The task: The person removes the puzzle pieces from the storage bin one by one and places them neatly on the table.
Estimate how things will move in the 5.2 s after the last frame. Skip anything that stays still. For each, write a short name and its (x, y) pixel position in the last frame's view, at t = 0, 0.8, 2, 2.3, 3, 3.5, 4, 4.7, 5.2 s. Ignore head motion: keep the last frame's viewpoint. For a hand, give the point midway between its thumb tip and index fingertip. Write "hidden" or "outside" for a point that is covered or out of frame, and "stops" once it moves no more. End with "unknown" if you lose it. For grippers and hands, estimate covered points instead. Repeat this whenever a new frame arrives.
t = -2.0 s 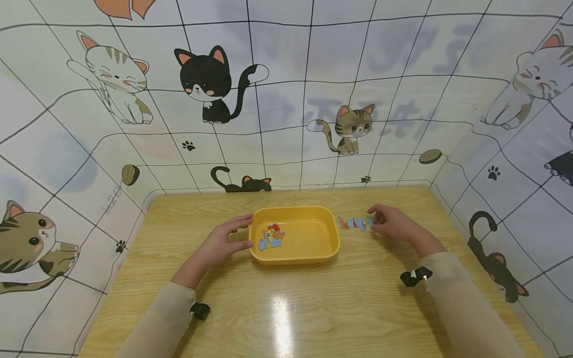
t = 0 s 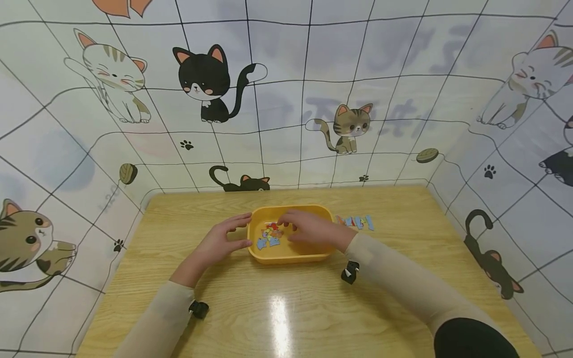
orange-brown puzzle piece: (278, 233) (276, 233) (277, 233) (277, 233) (282, 236) (293, 232) (304, 225) (329, 217) (348, 215)
right hand: (286, 232) (280, 236) (279, 239) (279, 240) (287, 240) (295, 234) (306, 226) (330, 219) (349, 215)

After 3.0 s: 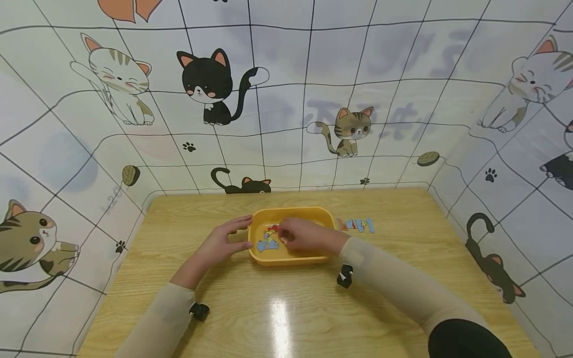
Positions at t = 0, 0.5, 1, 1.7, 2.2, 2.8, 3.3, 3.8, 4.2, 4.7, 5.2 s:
orange-brown puzzle piece: (283, 238) (294, 234) (305, 227) (330, 219) (349, 218) (375, 217) (379, 223) (378, 225) (377, 225) (376, 223) hidden
right hand: (287, 242) (296, 236) (307, 228) (331, 221) (350, 218) (376, 217) (382, 222) (379, 224) (378, 224) (378, 220) (361, 212)

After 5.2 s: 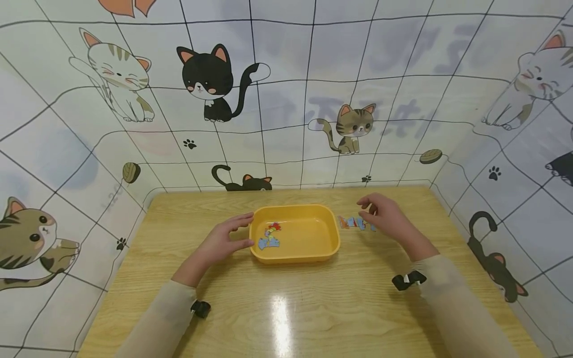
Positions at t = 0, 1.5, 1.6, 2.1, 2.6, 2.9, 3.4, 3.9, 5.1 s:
small light blue puzzle piece: (263, 243) (263, 243) (263, 243) (263, 243) (262, 244) (262, 244) (262, 244) (265, 243) (294, 229)
right hand: (363, 210) (275, 239) (273, 241) (266, 243) (264, 247) (264, 246) (265, 246) (267, 245) (295, 231)

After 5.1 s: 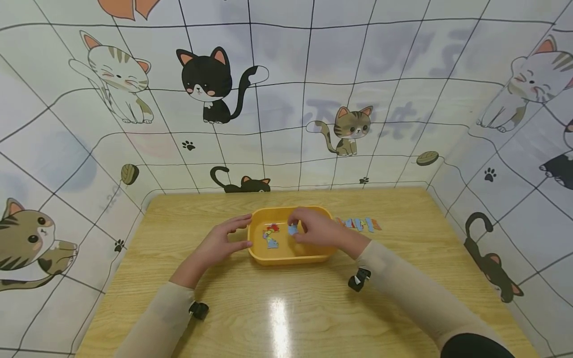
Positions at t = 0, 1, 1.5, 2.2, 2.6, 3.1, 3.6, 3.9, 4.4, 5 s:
small light blue puzzle piece: (293, 230) (321, 221) (335, 219) (357, 219) (370, 219) (383, 220) (386, 223) stops
right hand: (294, 232) (323, 224) (336, 222) (360, 220) (373, 219) (384, 220) (389, 224) stops

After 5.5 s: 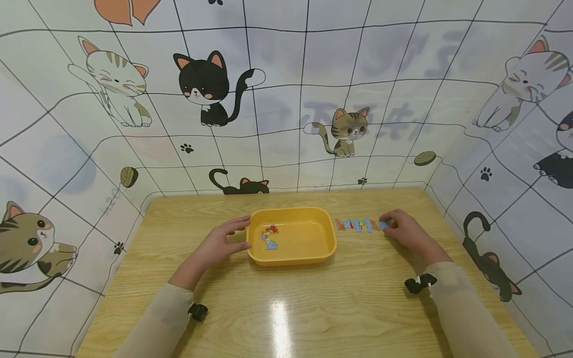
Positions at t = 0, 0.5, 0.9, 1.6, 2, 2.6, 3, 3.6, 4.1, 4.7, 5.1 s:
long blue, yellow and purple puzzle piece: (269, 241) (269, 241) (269, 241) (269, 241) (269, 241) (269, 241) (267, 240) (269, 240) (270, 241) (275, 238) (284, 233)
right hand: (385, 225) (385, 222) (374, 216) (319, 221) (297, 229) (274, 239) (269, 242) (270, 240) (272, 241) (277, 240) (285, 234)

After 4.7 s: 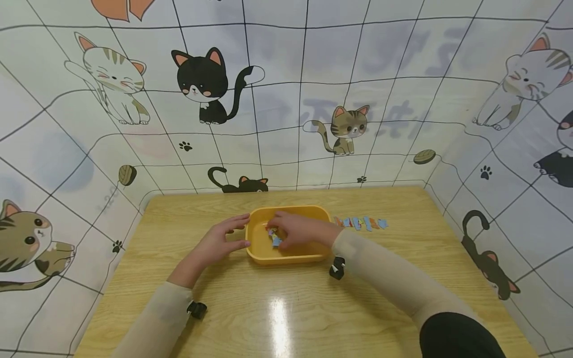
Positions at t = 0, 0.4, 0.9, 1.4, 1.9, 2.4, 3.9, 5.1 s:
long blue, yellow and purple puzzle piece: (274, 237) (283, 231) (295, 225) (310, 221) (330, 216) (348, 214) (388, 218) (394, 225)
right hand: (276, 238) (284, 232) (298, 224) (312, 220) (331, 215) (351, 212) (390, 216) (396, 225)

